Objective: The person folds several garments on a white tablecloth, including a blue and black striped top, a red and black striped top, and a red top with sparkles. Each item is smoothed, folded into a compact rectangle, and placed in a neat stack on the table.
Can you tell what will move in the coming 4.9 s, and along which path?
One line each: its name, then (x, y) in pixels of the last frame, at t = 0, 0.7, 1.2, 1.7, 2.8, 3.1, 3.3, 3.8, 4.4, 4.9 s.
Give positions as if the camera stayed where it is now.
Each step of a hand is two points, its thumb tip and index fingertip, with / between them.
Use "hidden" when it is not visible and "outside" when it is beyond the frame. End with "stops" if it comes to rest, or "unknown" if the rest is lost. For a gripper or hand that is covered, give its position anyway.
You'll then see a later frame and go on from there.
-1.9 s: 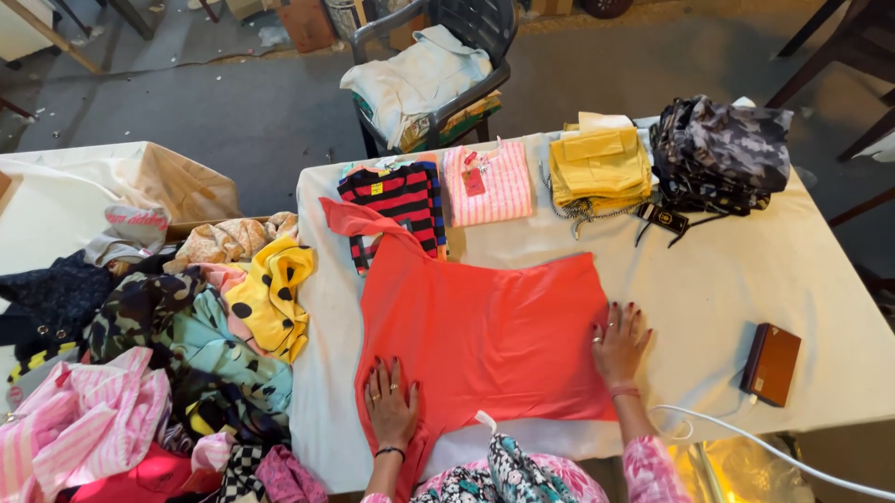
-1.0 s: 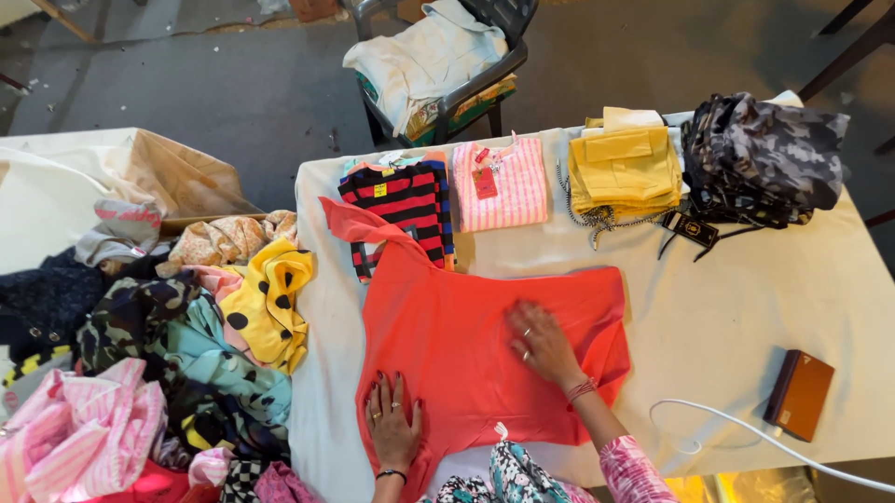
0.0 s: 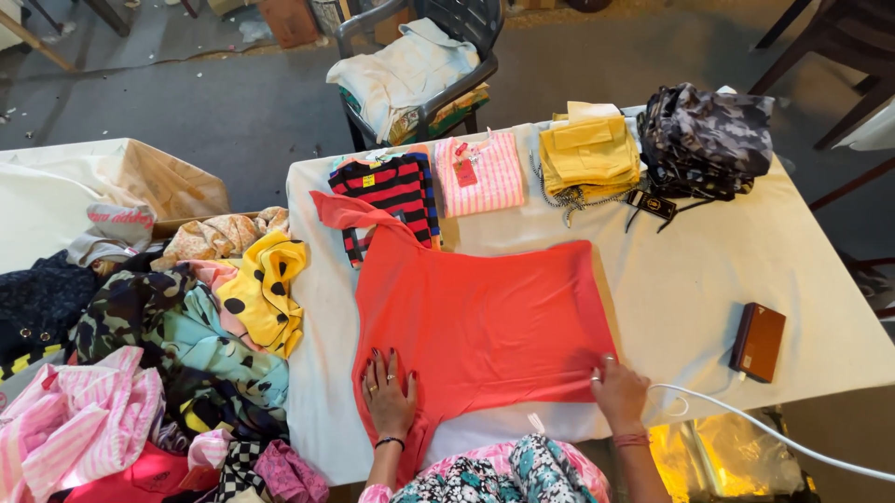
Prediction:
left hand: (413, 374)/(391, 351) (405, 424)/(389, 398) (406, 424)/(390, 397) (407, 422)/(390, 396) (421, 246)/(422, 241) (414, 251)/(414, 241) (415, 255)/(417, 243) (527, 379)/(523, 338) (608, 415)/(615, 378) (570, 447)/(592, 416)
right hand: (592, 370)/(601, 362) (603, 375)/(625, 358) (584, 329)/(608, 306) (578, 288)/(597, 268) (586, 250)/(585, 241) (591, 244)/(589, 240) (592, 250)/(589, 244) (579, 299)/(578, 282) (519, 286)/(517, 266) (562, 291)/(581, 277)

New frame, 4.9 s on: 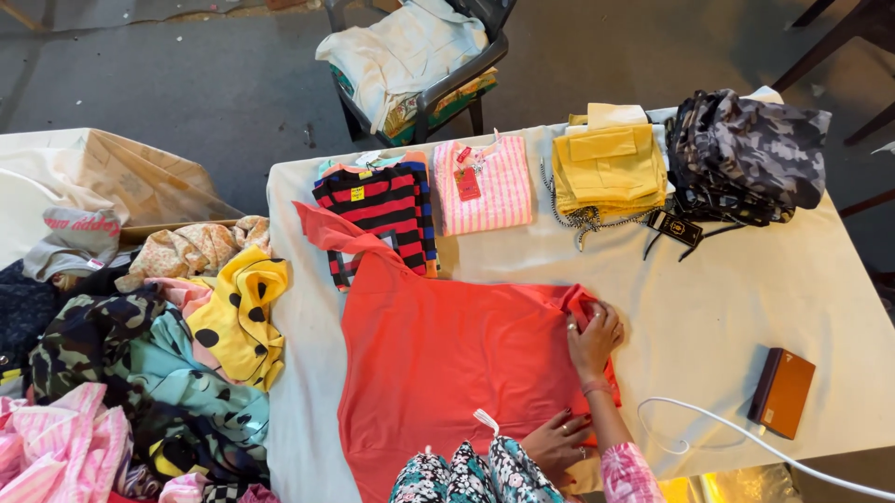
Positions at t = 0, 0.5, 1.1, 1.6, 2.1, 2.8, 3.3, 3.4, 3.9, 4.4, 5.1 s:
red long-sleeved top with sparkles: (468, 366) (473, 362) (477, 356) (473, 358) (476, 358) (477, 369) (484, 377) (485, 376) (482, 381) (489, 384) (478, 380)
left hand: (569, 484)/(595, 454) outside/(602, 502) outside/(629, 448) (589, 478)/(608, 449) (346, 243)/(342, 227) (348, 383)/(338, 376) (365, 346)/(357, 344) (372, 337)/(363, 338) (356, 334)/(347, 346) (385, 329)/(365, 314) (443, 359)/(424, 330)
right hand: (571, 315)/(593, 302) (594, 280)/(599, 277) (596, 272)/(595, 261) (565, 283)/(582, 255) (593, 283)/(592, 256) (592, 301)/(593, 291) (603, 332)/(599, 322) (604, 332)/(600, 322) (602, 334)/(599, 325) (604, 337)/(601, 327) (574, 348)/(602, 326)

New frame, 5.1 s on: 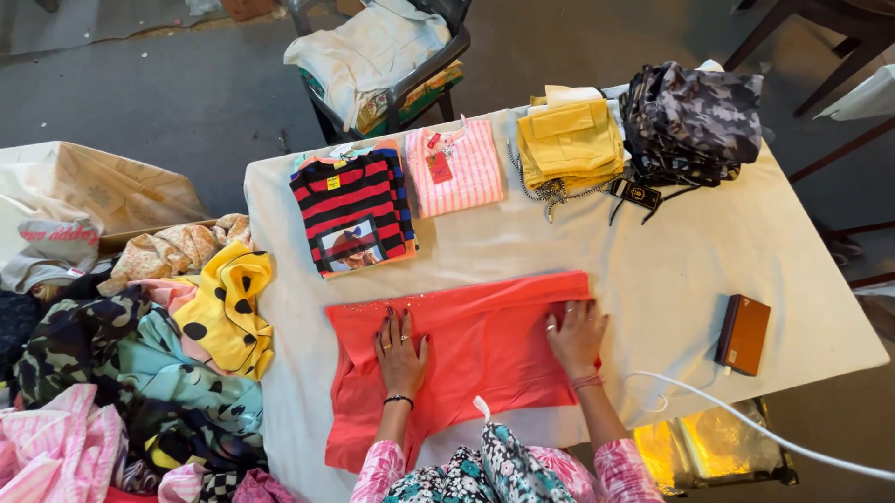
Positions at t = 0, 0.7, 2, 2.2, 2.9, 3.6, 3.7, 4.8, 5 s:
left hand: (427, 338)/(405, 311) (424, 339)/(405, 313) (423, 351)/(387, 323) (389, 365)/(351, 347) (345, 459)/(318, 455) (345, 431)/(337, 435) (358, 425)/(353, 428) (377, 372)/(382, 362) (369, 352)/(372, 354)
right hand: (551, 316)/(575, 292) (584, 311)/(584, 304) (550, 304)/(571, 275) (532, 347)/(536, 314) (574, 387)/(587, 366) (576, 386)/(590, 365) (576, 386)/(589, 365) (477, 363)/(468, 355) (474, 339)/(483, 323)

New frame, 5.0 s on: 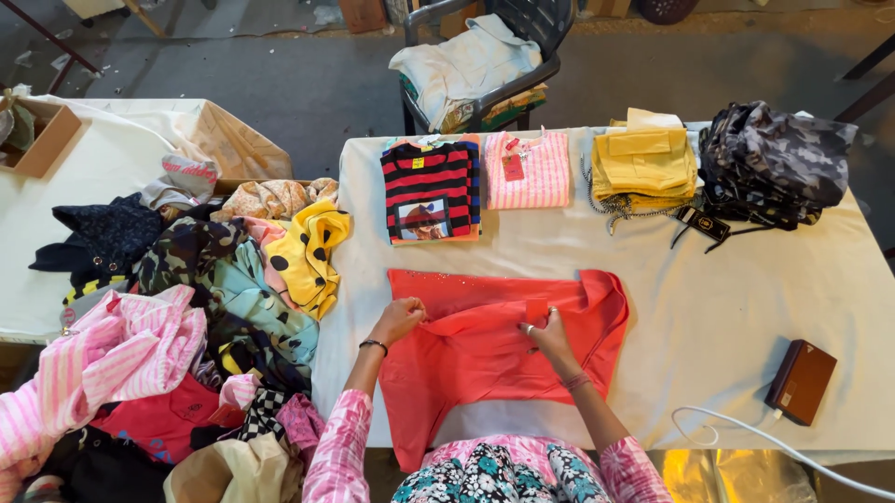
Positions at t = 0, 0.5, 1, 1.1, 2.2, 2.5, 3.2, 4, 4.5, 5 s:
left hand: (421, 312)/(423, 315) (431, 298)/(439, 300) (443, 316)/(451, 301) (446, 324)/(456, 308) (391, 309)/(400, 315) (402, 307)/(402, 316) (408, 305)/(394, 312) (450, 346)/(455, 333) (448, 362)/(448, 349) (464, 351)/(435, 326)
right hand: (521, 320)/(531, 308) (524, 322)/(547, 301) (518, 319)/(552, 305) (520, 321)/(546, 305) (520, 333)/(523, 329) (498, 341)/(508, 338) (555, 305)/(561, 296) (559, 291)/(564, 280) (552, 308)/(555, 300) (555, 311)/(553, 306)

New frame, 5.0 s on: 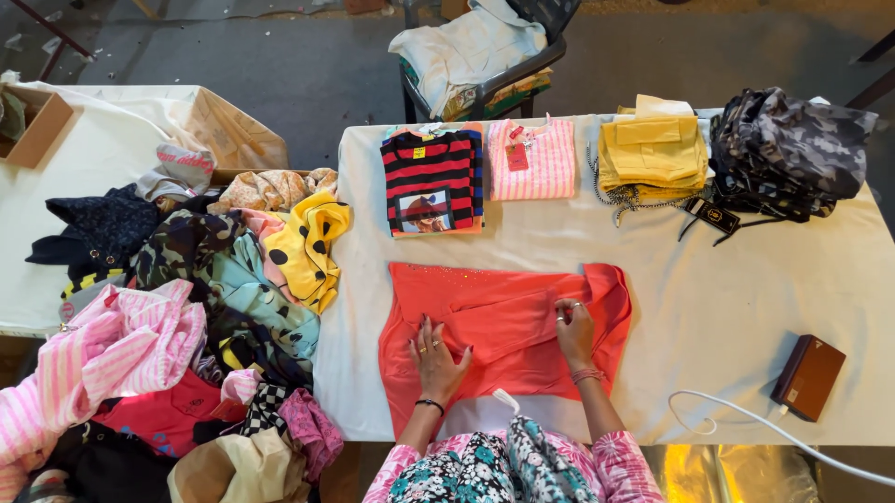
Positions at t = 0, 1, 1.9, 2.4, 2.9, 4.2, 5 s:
red long-sleeved top with sparkles: (499, 334) (510, 332) (505, 332) (513, 337) (514, 339) (506, 332) (517, 320)
left hand: (468, 349)/(439, 323) (481, 350)/(463, 315) (418, 447)/(412, 447) (411, 454)/(397, 441) unknown
right hand: (561, 309)/(559, 304) (617, 314)/(637, 289) (636, 373)/(652, 364) (614, 370)/(613, 344) (597, 335)/(611, 311) (636, 384)/(659, 382) (634, 344)/(645, 333)

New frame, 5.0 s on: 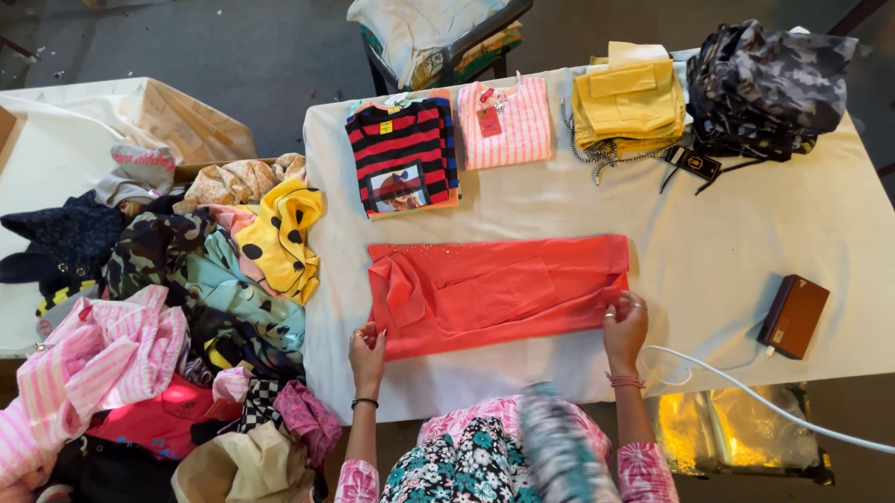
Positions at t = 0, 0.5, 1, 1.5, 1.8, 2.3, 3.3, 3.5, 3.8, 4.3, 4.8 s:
left hand: (383, 330)/(372, 324) (400, 288)/(396, 293) (400, 241)/(399, 239) (383, 323)/(373, 326) (379, 322)/(378, 330) (381, 324)/(377, 328) (380, 325)/(375, 328) (381, 322)/(376, 325) (379, 312)/(374, 312) (377, 311)/(376, 311) (385, 286)/(372, 283)
right hand: (615, 307)/(625, 294) (604, 314)/(602, 302) (612, 309)/(620, 301) (620, 305)/(621, 299) (626, 312)/(624, 302) (624, 324)/(634, 319) (617, 268)/(620, 253) (603, 296)/(605, 285) (601, 307)/(608, 303) (606, 293)/(617, 290) (586, 309)/(600, 283)

